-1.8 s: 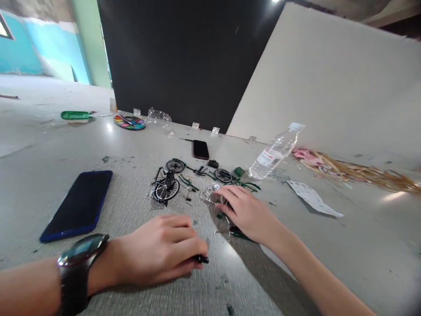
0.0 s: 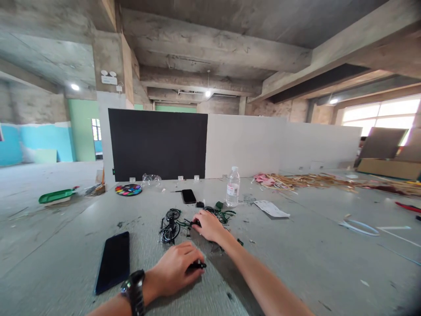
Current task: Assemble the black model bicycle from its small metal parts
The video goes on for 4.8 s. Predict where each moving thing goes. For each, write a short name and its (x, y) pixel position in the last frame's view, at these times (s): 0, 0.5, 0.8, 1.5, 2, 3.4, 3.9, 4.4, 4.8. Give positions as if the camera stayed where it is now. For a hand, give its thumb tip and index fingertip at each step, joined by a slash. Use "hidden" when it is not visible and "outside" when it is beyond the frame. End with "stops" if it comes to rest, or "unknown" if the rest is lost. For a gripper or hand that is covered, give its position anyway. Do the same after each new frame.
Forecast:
black curved bicycle frame piece: (197, 266) (197, 266) (193, 255) (173, 225) (172, 219) (173, 225) (168, 217) (171, 219) (171, 216)
thin black bicycle fork piece: hidden (192, 224) (193, 218) (187, 211) (179, 217) (177, 223) (183, 210) stops
left hand: (201, 271)/(202, 265) (200, 273)/(202, 267) (200, 257)/(200, 255) (181, 221)/(180, 220) (180, 222)/(175, 216) (178, 217)/(175, 223) (170, 215)/(171, 218) (173, 218)/(173, 217) (176, 218)/(177, 215)
right hand: (193, 226)/(193, 218) (192, 222)/(192, 216) (190, 221)/(190, 215) (191, 211)/(186, 211) (182, 219)/(176, 216) (177, 226)/(174, 225) (190, 210)/(186, 212) (188, 212)/(187, 214) (187, 213)/(185, 216)

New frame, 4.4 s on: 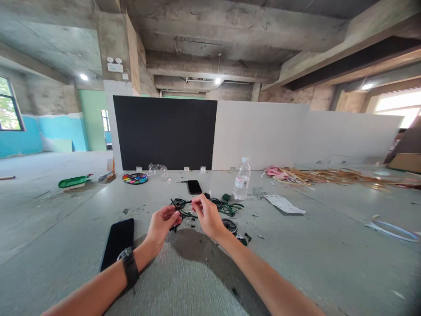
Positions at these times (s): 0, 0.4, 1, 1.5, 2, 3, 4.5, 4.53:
black curved bicycle frame piece: (176, 209) (176, 206) (173, 205) (170, 203) (171, 203) (178, 212) stops
thin black bicycle fork piece: (187, 203) (186, 202) (185, 204) (187, 206) (183, 209) (181, 213) stops
right hand: (194, 203)/(192, 205) (193, 204)/(191, 207) (192, 206)/(185, 204) (192, 207)/(186, 205) (190, 211)/(182, 209) (184, 214)/(178, 210) (184, 214)/(182, 208) (184, 213)/(183, 208)

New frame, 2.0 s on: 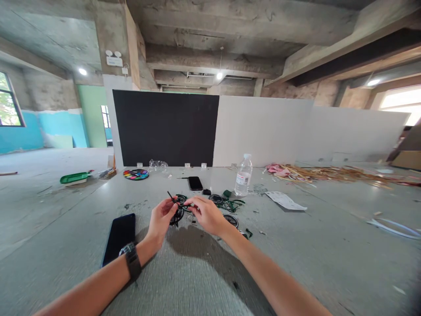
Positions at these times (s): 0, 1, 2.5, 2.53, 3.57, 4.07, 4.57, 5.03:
black curved bicycle frame piece: (173, 199) (179, 208) (180, 207) (180, 207) hidden hidden hidden (175, 209)
right hand: (191, 207)/(184, 205) (186, 210)/(180, 206) (186, 210)/(184, 204) (186, 209)/(184, 204) (218, 215)/(217, 211) (226, 234)/(223, 224) (224, 235)/(222, 231) (208, 212)/(208, 210)

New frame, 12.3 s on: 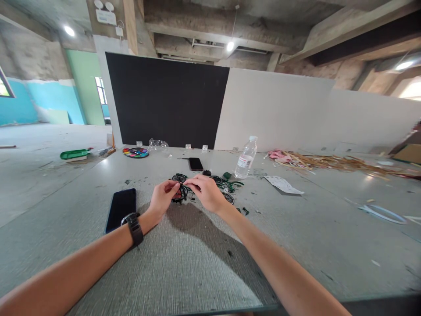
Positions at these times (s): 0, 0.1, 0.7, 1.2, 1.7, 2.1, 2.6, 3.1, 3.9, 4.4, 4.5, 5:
black curved bicycle frame piece: (182, 189) (182, 189) (183, 189) (183, 189) (188, 246) (188, 246) (193, 228) (179, 201) (181, 202) (185, 182) stops
thin black bicycle fork piece: (184, 192) (184, 192) (185, 192) (185, 193) (179, 221) (179, 221) hidden hidden hidden hidden hidden hidden
left hand: (180, 183)/(180, 180) (180, 184)/(180, 181) (180, 184)/(181, 182) (180, 183)/(182, 182) (181, 182)/(182, 184) (188, 245)/(191, 224) (194, 224)/(192, 225) (190, 187)/(188, 193) (190, 190)/(189, 193) (181, 181)/(182, 183) (181, 182)/(183, 184) (185, 185)/(184, 183)
right hand: (189, 184)/(183, 185) (188, 185)/(182, 185) (189, 184)/(182, 185) (190, 183)/(183, 184) (191, 183)/(183, 184) (198, 188)/(193, 191) (197, 198)/(192, 202) (188, 183)/(186, 189) (182, 200)/(189, 202) (191, 179)/(195, 182) (192, 179)/(195, 180) (192, 178)/(190, 179)

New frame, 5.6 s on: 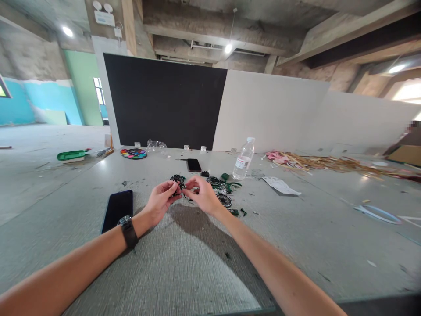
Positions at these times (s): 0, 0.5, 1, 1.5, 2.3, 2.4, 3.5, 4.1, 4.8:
thin black bicycle fork piece: hidden (193, 176) (192, 177) (190, 178) (186, 180) stops
left hand: (180, 184)/(178, 186) (185, 190)/(182, 187) stops
right hand: (183, 189)/(185, 185) (189, 180)/(190, 175) (187, 180)/(188, 179) (186, 182)/(185, 177) (186, 185)/(184, 175) (185, 185)/(182, 176) (191, 184)/(194, 178) (196, 192)/(190, 194) (192, 197)/(192, 196)

